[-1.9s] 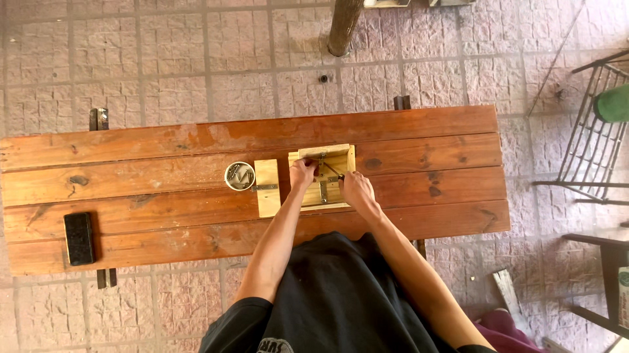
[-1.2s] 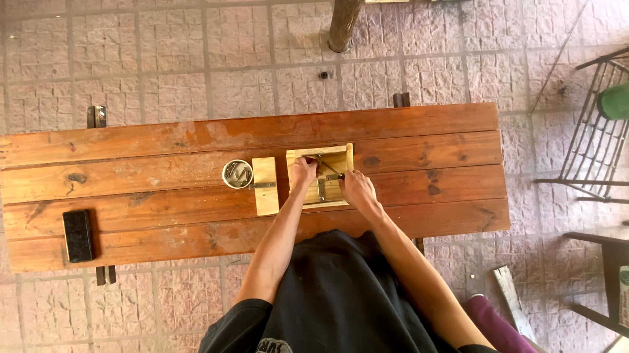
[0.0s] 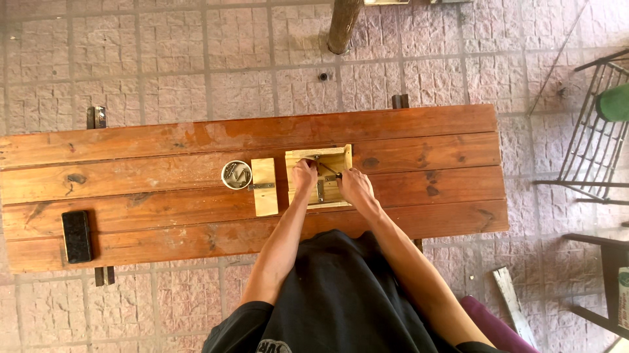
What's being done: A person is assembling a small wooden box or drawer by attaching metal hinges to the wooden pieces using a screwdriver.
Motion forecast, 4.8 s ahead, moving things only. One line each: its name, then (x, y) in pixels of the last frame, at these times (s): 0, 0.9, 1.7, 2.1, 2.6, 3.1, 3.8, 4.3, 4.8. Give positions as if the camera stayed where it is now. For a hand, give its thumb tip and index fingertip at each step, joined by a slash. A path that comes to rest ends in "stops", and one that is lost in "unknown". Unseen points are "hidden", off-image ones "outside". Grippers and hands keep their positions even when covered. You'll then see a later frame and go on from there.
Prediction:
screwdriver with black and yellow handle: (336, 174) (335, 162) (319, 157) (318, 157) (321, 155) (325, 156) (323, 150) (325, 153) (327, 154)
left hand: (315, 165)/(315, 168) (316, 165)/(316, 165) (318, 164)/(318, 162) (317, 164)/(318, 163) (315, 167)/(318, 164) (312, 172)/(312, 165) (332, 156)/(328, 144) (332, 155)/(331, 147) (329, 153)/(333, 142)
right hand: (338, 179)/(345, 182) (342, 167)/(347, 166) (328, 157)/(320, 150) (316, 163)/(321, 151) (313, 162)/(316, 150) (319, 163)/(316, 156) (322, 156)/(323, 154) (324, 156)/(323, 154) (318, 159)/(325, 161)

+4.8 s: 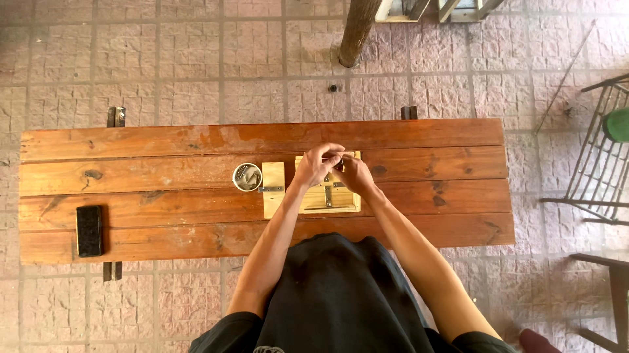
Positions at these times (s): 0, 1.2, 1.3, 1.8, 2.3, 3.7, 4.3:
right hand: (327, 165)/(334, 168) (326, 160)/(332, 159) (327, 156)/(332, 161) (320, 163)/(326, 149) (337, 159)/(337, 170) (336, 158)/(336, 161) (333, 153)/(338, 163)

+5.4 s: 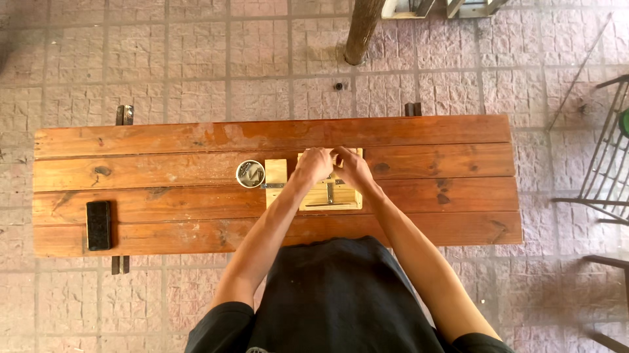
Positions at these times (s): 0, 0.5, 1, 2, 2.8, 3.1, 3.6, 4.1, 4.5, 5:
screwdriver with black and yellow handle: (333, 159) (315, 160) hidden hidden hidden hidden hidden hidden (315, 166) hidden
left hand: (331, 163)/(323, 170) (312, 156)/(306, 167) (328, 168)/(322, 168) (321, 172)/(321, 174) (324, 164)/(324, 170) (315, 169)/(312, 171) (314, 175)/(313, 175) (316, 170)/(314, 171) (307, 172)/(308, 174) (310, 161)/(307, 164)
right hand: (333, 167)/(331, 156) (373, 186)/(370, 172) (372, 193)/(361, 166) (365, 183)/(361, 165) stops

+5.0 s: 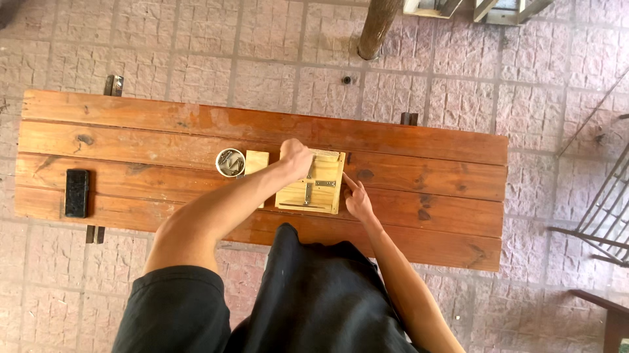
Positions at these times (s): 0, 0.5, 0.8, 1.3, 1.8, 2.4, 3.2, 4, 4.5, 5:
screwdriver with black and yellow handle: hidden hidden hidden (300, 166) hidden hidden (301, 164) hidden hidden (334, 173)
left hand: (293, 159)/(291, 161) (296, 169)/(294, 171) (288, 168)/(288, 175) (298, 167)/(290, 174) (305, 168)/(302, 171) (304, 163)/(300, 168) (303, 175)/(300, 171) (307, 173)/(310, 159) (316, 159)/(316, 143) (292, 188)/(304, 180)
right hand: (346, 191)/(342, 172) (347, 191)/(342, 172) (347, 191)/(342, 173) (348, 192)/(344, 174) (349, 192)/(345, 174) (348, 194)/(343, 176) (346, 194)/(342, 177) (349, 173)/(353, 169) (306, 168)/(309, 156) (339, 179)/(342, 169)

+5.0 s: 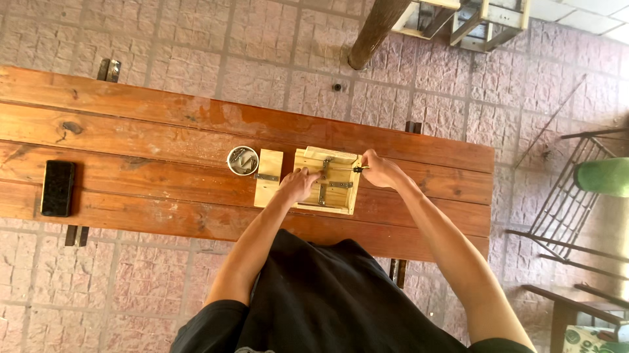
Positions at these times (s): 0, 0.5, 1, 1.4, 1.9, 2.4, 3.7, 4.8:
screwdriver with black and yellow handle: (360, 170) (342, 165) (340, 164) (341, 164) (341, 165) (342, 164) (329, 166) (335, 166)
right hand: (366, 175)/(367, 166) (347, 170)/(353, 169) (344, 169)/(350, 168) (347, 170)/(351, 170) (346, 169)/(351, 168) (346, 170)/(353, 168) (342, 170)/(345, 178) (337, 173)/(343, 180)

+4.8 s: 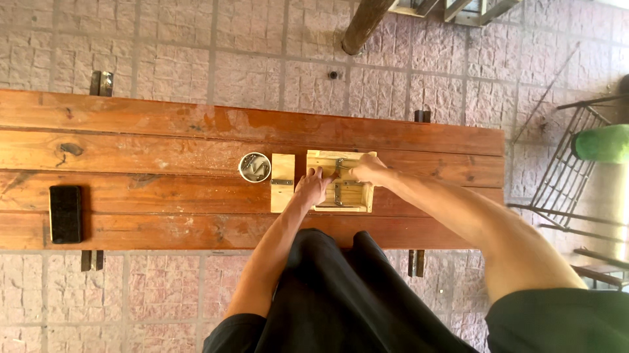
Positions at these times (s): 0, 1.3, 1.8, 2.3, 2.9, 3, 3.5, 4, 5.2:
screwdriver with black and yellow handle: (349, 168) (345, 168) (348, 169) (345, 169) (347, 168) (347, 168) (349, 168) (366, 182) (382, 190)
left hand: (324, 191)/(337, 177) (323, 191)/(338, 177) (325, 192)/(338, 177) (324, 192)/(338, 179) (324, 191)/(336, 179) (324, 192)/(337, 178) (325, 192)/(338, 177) (328, 193)/(337, 176) (314, 200)/(306, 198)
right hand: (352, 175)/(359, 181) (350, 174)/(355, 176) (348, 179)/(357, 179) (360, 177)/(359, 176) (355, 168)/(355, 172) (353, 170)/(354, 174) (352, 172)/(358, 171) (362, 188)/(370, 187) (373, 190)/(373, 201)

